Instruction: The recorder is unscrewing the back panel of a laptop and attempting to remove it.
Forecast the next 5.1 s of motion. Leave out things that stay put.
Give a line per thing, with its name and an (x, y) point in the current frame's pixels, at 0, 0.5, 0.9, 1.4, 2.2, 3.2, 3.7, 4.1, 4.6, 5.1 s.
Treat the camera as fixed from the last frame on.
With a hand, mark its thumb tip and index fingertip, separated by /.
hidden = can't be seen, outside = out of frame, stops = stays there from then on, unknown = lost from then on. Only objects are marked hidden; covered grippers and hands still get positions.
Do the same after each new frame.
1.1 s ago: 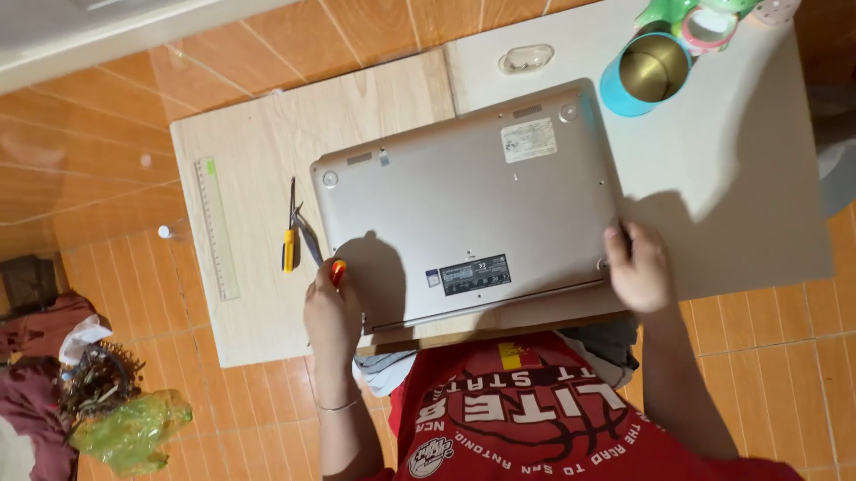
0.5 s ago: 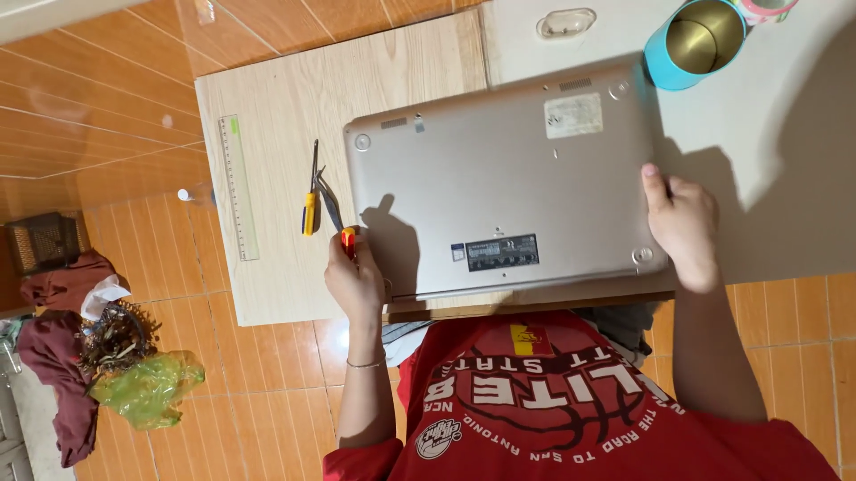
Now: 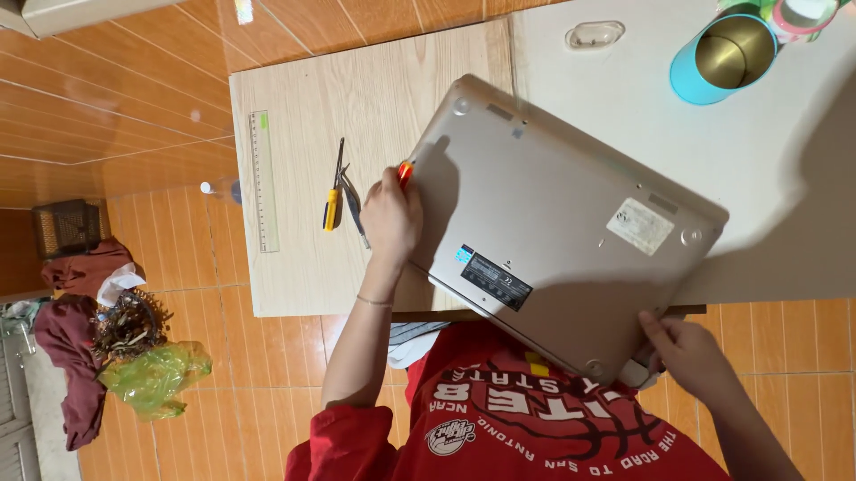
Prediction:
silver laptop: (555, 230) (532, 227) (545, 226) (577, 252) (565, 214) (491, 248) (497, 245) stops
yellow and red screwdriver: (403, 175) (347, 260) (363, 167) (404, 195) (423, 202) (415, 278) (376, 277) (278, 308) (379, 190) (455, 172)
small clear plastic screw container: (594, 35) (594, 35) (594, 35) (594, 35) (594, 35) (594, 35) (594, 35) (597, 53) (532, 130) (527, 134)
left hand: (408, 183)/(399, 182) (354, 248)/(355, 242) (376, 166)/(379, 161) (409, 200)/(404, 183) (429, 214)/(430, 172) (399, 297)/(401, 243) (383, 282)/(378, 250) (293, 274)/(309, 264) (381, 165)/(412, 170) (456, 158)/(449, 164)
right hand: (645, 317)/(645, 349) (695, 289)/(717, 306) (635, 331)/(625, 352) (696, 319)/(690, 331) (677, 135)/(675, 118) (520, 112)/(528, 96) (607, 61)/(612, 50) (594, 77)/(608, 40) (536, 150)/(543, 120) (531, 154)/(536, 125)

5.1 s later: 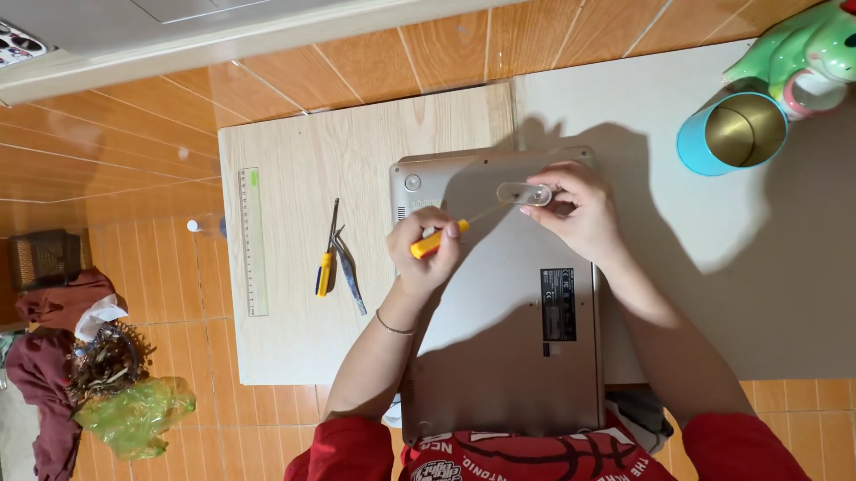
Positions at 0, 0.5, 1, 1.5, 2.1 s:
yellow and red screwdriver: (452, 232) (455, 226) (450, 223) (428, 210) (414, 197)
small clear plastic screw container: (523, 194) (521, 193) (517, 196) (593, 121) (593, 99)
left hand: (453, 219)/(446, 223) (460, 213)/(448, 224) (453, 210)/(444, 219) (414, 203)/(417, 207) (400, 189)/(406, 193)
right hand: (526, 208)/(532, 181) (523, 208)/(527, 182) (519, 208)/(523, 185) (568, 146)/(584, 121) (569, 128)/(588, 97)

